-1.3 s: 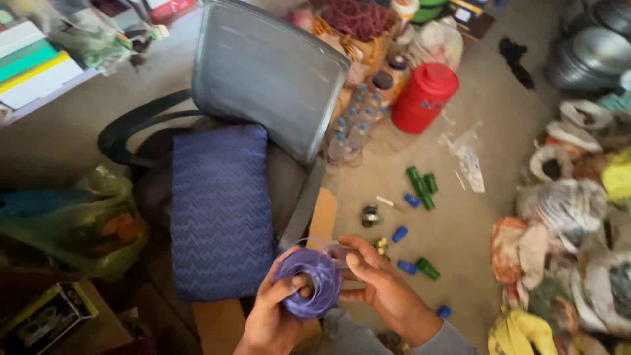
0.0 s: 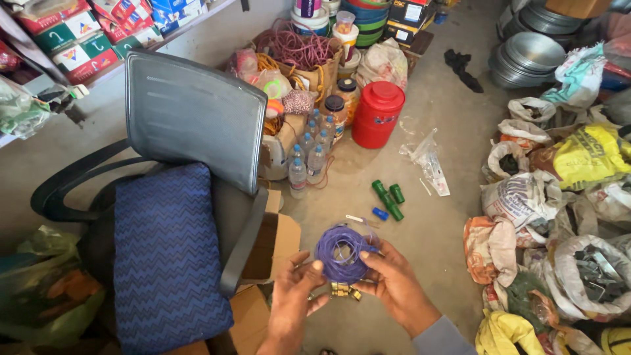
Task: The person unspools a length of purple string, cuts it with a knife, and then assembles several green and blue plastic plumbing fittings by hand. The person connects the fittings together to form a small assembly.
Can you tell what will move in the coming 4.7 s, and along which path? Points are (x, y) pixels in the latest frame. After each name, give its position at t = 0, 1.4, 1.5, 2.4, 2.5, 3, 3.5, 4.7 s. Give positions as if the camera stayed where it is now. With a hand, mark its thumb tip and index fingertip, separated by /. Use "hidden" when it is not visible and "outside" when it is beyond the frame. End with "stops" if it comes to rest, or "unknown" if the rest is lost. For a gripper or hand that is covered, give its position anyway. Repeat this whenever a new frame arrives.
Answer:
coil of purple string: (343, 254) (354, 261) (351, 269) (348, 305) (348, 303) (340, 309) (334, 314) (333, 330)
left hand: (317, 263)/(308, 256) (326, 267)/(324, 263) (306, 250)/(304, 251) (303, 247)/(306, 242) (302, 257)/(303, 251) (324, 271)/(325, 268) (323, 271)/(320, 272) (324, 285)/(332, 290)
right hand: (364, 255)/(361, 242) (376, 261)/(370, 250) (376, 268)/(369, 254) (374, 305)/(364, 276) (376, 303)/(366, 277) (356, 306)/(347, 281) (391, 270)/(378, 270) (376, 314)/(371, 316)

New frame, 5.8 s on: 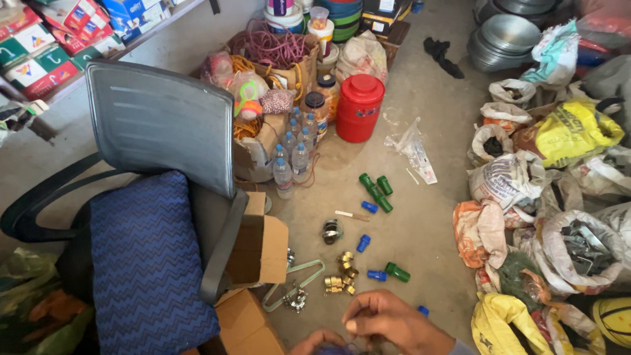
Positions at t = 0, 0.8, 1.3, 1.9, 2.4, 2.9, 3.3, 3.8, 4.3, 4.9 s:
coil of purple string: (330, 351) (327, 287) (329, 291) (322, 278) (308, 261) (328, 286) (326, 291) (314, 287) (305, 284) (310, 295)
left hand: (350, 345)/(361, 335) (316, 286)/(339, 245) (318, 288)/(341, 227) (309, 268)/(323, 238) (290, 252)/(303, 221) (315, 282)/(340, 247) (314, 289)/(340, 251) (297, 284)/(320, 247) (291, 277)/(303, 241) (297, 292)/(317, 258)
right hand: (351, 329)/(348, 326) (350, 256)/(349, 261) (345, 253)/(357, 266) (364, 238)/(356, 249) (353, 276)/(354, 261) (358, 252)/(346, 249) (351, 263)/(350, 262) (390, 223)/(380, 234) (411, 230)/(393, 250) (339, 265)/(335, 257)

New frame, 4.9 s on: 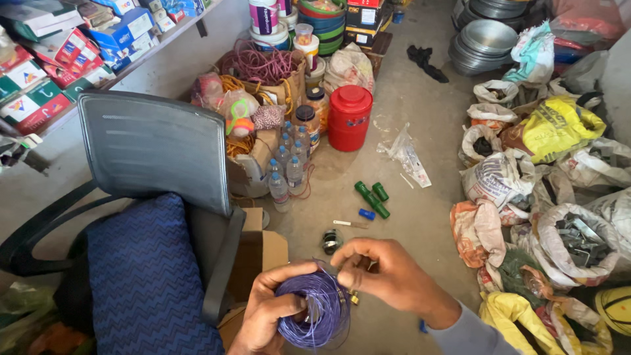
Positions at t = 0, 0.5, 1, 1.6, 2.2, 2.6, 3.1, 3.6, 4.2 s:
coil of purple string: (312, 309) (310, 315) (311, 317) (319, 325) (317, 327) (319, 329) (317, 331) (310, 323) (304, 318)
left hand: (298, 307)/(316, 271) (294, 315)/(314, 277) (296, 317)/(312, 281) (305, 321)/(320, 284) (302, 325)/(319, 289) (303, 326)/(317, 290) (304, 324)/(320, 288) (294, 316)/(309, 280) (287, 315)/(301, 279)
right hand: (338, 277)/(334, 269) (348, 261)/(343, 256) (404, 216)/(397, 216) (356, 249)/(346, 248) (383, 225)/(370, 219) (388, 220)/(378, 215) (363, 263)/(356, 245) (353, 345)/(352, 334) (357, 335)/(342, 334)

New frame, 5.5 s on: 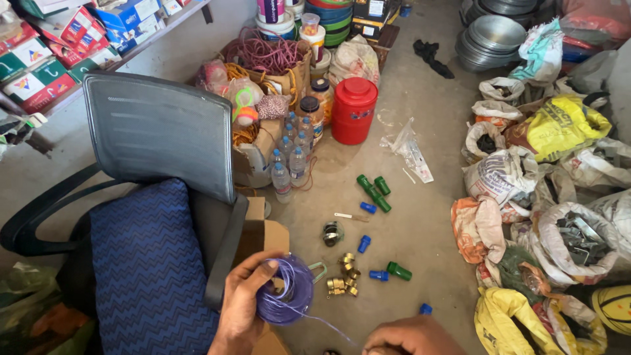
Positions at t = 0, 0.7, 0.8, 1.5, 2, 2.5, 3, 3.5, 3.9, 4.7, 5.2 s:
coil of purple string: (283, 290) (298, 307) (300, 309) (297, 310) (292, 306) (257, 303) (236, 303) (242, 291) (256, 289) (314, 252) (358, 225)
left hand: (274, 265)/(283, 254) (289, 282)/(300, 265) (285, 291)/(301, 267) (297, 306)/(300, 272) (283, 309)/(290, 271) (248, 305)/(253, 267) (226, 301)/(234, 267) (242, 280)/(244, 254) (258, 275)/(257, 255) (315, 235)/(305, 229) (357, 211)/(342, 210)

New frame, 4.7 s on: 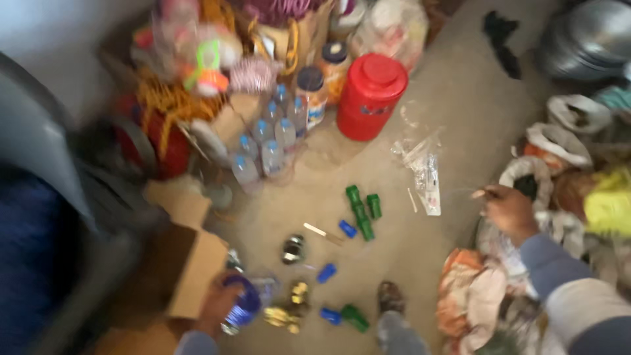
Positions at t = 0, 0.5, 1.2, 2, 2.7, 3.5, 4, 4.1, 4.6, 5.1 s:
coil of purple string: (240, 301) (320, 260) (305, 223) stops
left hand: (246, 280)/(240, 263) (323, 244)/(307, 233) (297, 229)/(285, 206) (310, 220)/(303, 210) (341, 198)/(344, 204) (329, 203)/(332, 209) (329, 204)/(330, 206) (330, 203)/(330, 204) (323, 209)/(323, 210) (319, 222)/(314, 215)
right hand: (467, 183)/(462, 183) (401, 199)/(402, 200) (360, 159)/(360, 159) (372, 142)/(370, 142) (359, 146)/(357, 147) (364, 157)/(363, 157) (340, 203)/(328, 186) (333, 211)/(325, 199) (345, 180)/(347, 185) (347, 178)/(349, 181)

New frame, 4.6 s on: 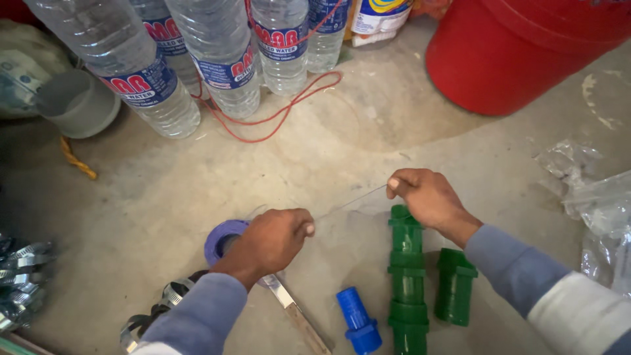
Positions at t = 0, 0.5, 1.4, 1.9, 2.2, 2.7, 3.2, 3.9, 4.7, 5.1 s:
left hand: (312, 225)/(313, 227) (289, 254)/(288, 231) (272, 229)/(279, 218) (275, 231)/(282, 213) (279, 238)/(282, 229) (273, 239)/(274, 229) (274, 240)/(273, 230) (250, 244)/(254, 230) (249, 244)/(252, 237) (249, 244)/(256, 229)
right hand: (392, 179)/(393, 193) (399, 176)/(400, 187) (389, 189)/(386, 195) (349, 230)/(330, 193) (316, 241)/(303, 223) (312, 238)/(299, 232) (305, 244)/(304, 245) (360, 194)/(354, 200) (514, 214)/(505, 183) (509, 231)/(492, 174)

